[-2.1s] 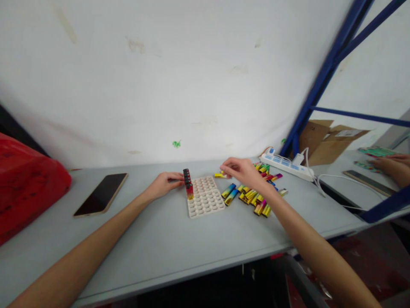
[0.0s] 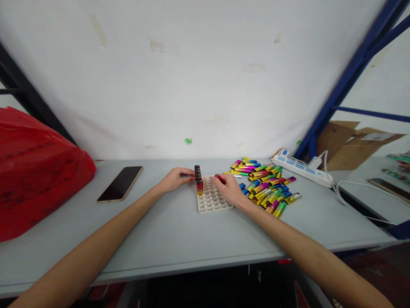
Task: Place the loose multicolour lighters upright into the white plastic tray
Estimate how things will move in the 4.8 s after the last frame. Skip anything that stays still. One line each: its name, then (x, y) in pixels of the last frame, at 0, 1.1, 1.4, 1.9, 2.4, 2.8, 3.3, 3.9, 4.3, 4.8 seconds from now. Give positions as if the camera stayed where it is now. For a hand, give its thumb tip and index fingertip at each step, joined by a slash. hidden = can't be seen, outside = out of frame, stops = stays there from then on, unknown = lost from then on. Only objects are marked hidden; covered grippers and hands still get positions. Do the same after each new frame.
white plastic tray: (214, 195) (214, 195) (214, 195) (214, 195) (213, 194) (208, 188) (207, 182) stops
red and gold lighter: (220, 179) (205, 190) (205, 189) (202, 191) (197, 177) stops
red and gold lighter: hidden hidden hidden hidden hidden hidden hidden hidden (277, 180) (251, 153)
left hand: (196, 179)/(198, 178) (196, 180)/(198, 178) (196, 180)/(199, 178) (196, 180)/(198, 178) (196, 180)/(198, 178) (198, 173)/(200, 172) (197, 169)/(199, 167) stops
right hand: (210, 178)/(221, 187) (204, 189)/(207, 192) (203, 189)/(207, 191) (200, 193)/(203, 192) (216, 218)/(208, 195) (209, 203)/(204, 187) (207, 196)/(203, 182) (279, 177)/(273, 174) (281, 180)/(278, 181) (253, 145)/(250, 149)

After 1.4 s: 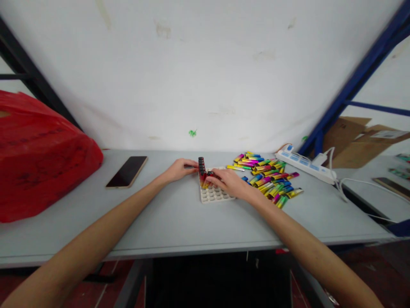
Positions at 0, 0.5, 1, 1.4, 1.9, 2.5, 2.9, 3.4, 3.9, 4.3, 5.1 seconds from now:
white plastic tray: (217, 187) (217, 187) (216, 185) (211, 179) (210, 173) stops
red and gold lighter: (208, 180) (205, 182) (200, 168) (200, 168) (200, 168) (200, 168) (200, 168) (200, 168) (200, 168) (200, 168) hidden
red and gold lighter: hidden hidden hidden hidden hidden hidden (279, 175) (255, 147) (220, 165) (218, 167) (204, 171)
left hand: (200, 171)/(202, 169) (200, 171)/(202, 170) (199, 171)/(201, 169) (201, 164)/(203, 164) (200, 160)/(202, 159) stops
right hand: (206, 179)/(210, 182) (203, 184)/(206, 183) (218, 208)/(211, 185) (212, 193)/(207, 179) (209, 186)/(206, 173) (282, 171)/(275, 169) (283, 175)/(280, 176) (259, 138)/(255, 142) (217, 155)/(220, 172) (217, 160)/(220, 173) (203, 170)/(202, 168)

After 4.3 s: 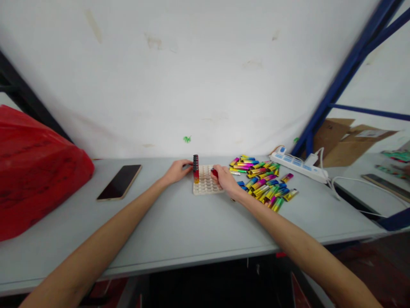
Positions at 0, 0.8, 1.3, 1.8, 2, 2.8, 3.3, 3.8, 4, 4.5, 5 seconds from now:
red and gold lighter: (215, 173) (200, 177) (198, 179) stops
red and gold lighter: hidden hidden hidden hidden hidden hidden (258, 159) (225, 153) (213, 175) stops
right hand: (213, 166)/(216, 178) (199, 177)/(197, 175) (194, 181)/(196, 177) (195, 186)/(201, 184) (194, 187)/(200, 185) (263, 173)/(259, 171) (263, 160)/(261, 158) (228, 146)/(223, 147) (210, 165)/(206, 171) unknown

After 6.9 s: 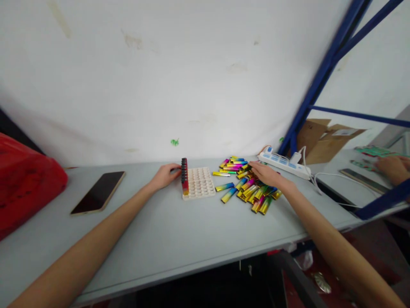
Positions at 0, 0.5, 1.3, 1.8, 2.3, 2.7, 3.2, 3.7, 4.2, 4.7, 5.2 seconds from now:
red and gold lighter: hidden hidden (261, 164) (259, 154) (206, 173) (203, 179) (202, 178) (178, 189) stops
right hand: (252, 168)/(246, 164) (254, 176)/(244, 171) (259, 169)/(257, 169) (257, 146)/(256, 148) (209, 156)/(214, 177) (205, 170)/(211, 182) (205, 164)/(201, 180) (191, 183)/(192, 185) (184, 196)/(191, 187) (202, 184)/(203, 181) (222, 175)/(221, 174)

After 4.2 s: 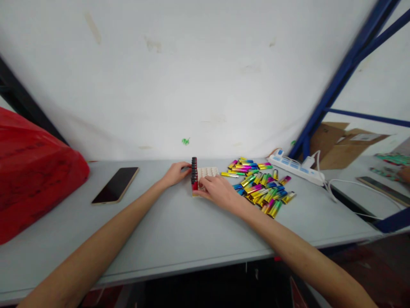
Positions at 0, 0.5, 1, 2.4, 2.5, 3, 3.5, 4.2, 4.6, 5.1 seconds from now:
silver and gold lighter: hidden hidden (228, 174) (214, 176) (214, 178) (211, 182) (216, 169) (217, 176) (213, 166) (202, 163)
left hand: (192, 170)/(195, 169) (193, 170)/(195, 169) (192, 170)/(195, 169) (192, 157)/(198, 164) (193, 156)/(198, 164) (196, 161)/(199, 163) (195, 160)/(199, 163) (193, 157)/(198, 163) stops
right hand: (195, 194)/(201, 186) (212, 183)/(213, 180) (232, 176)/(230, 174) (210, 179)/(210, 177) (211, 180)/(211, 178) (212, 181)/(209, 181) (207, 173)/(211, 174) (214, 165)/(216, 181) (208, 162)/(209, 164) (201, 161)/(201, 159)

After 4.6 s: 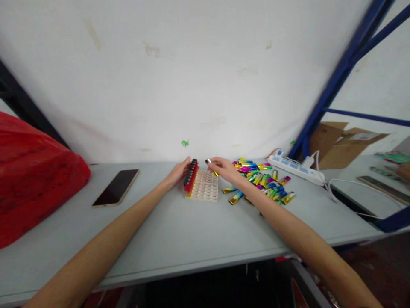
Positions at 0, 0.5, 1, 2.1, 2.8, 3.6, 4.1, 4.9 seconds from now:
silver and gold lighter: (212, 168) (201, 164) stops
silver and gold lighter: hidden hidden hidden hidden hidden hidden (258, 165) (243, 161)
right hand: (207, 164)/(208, 166) (200, 163)/(201, 160) (199, 162)/(200, 159) (242, 164)/(240, 164) (252, 160)/(249, 160) (258, 164)/(255, 164) (254, 167)/(253, 167) (244, 154)/(241, 154)

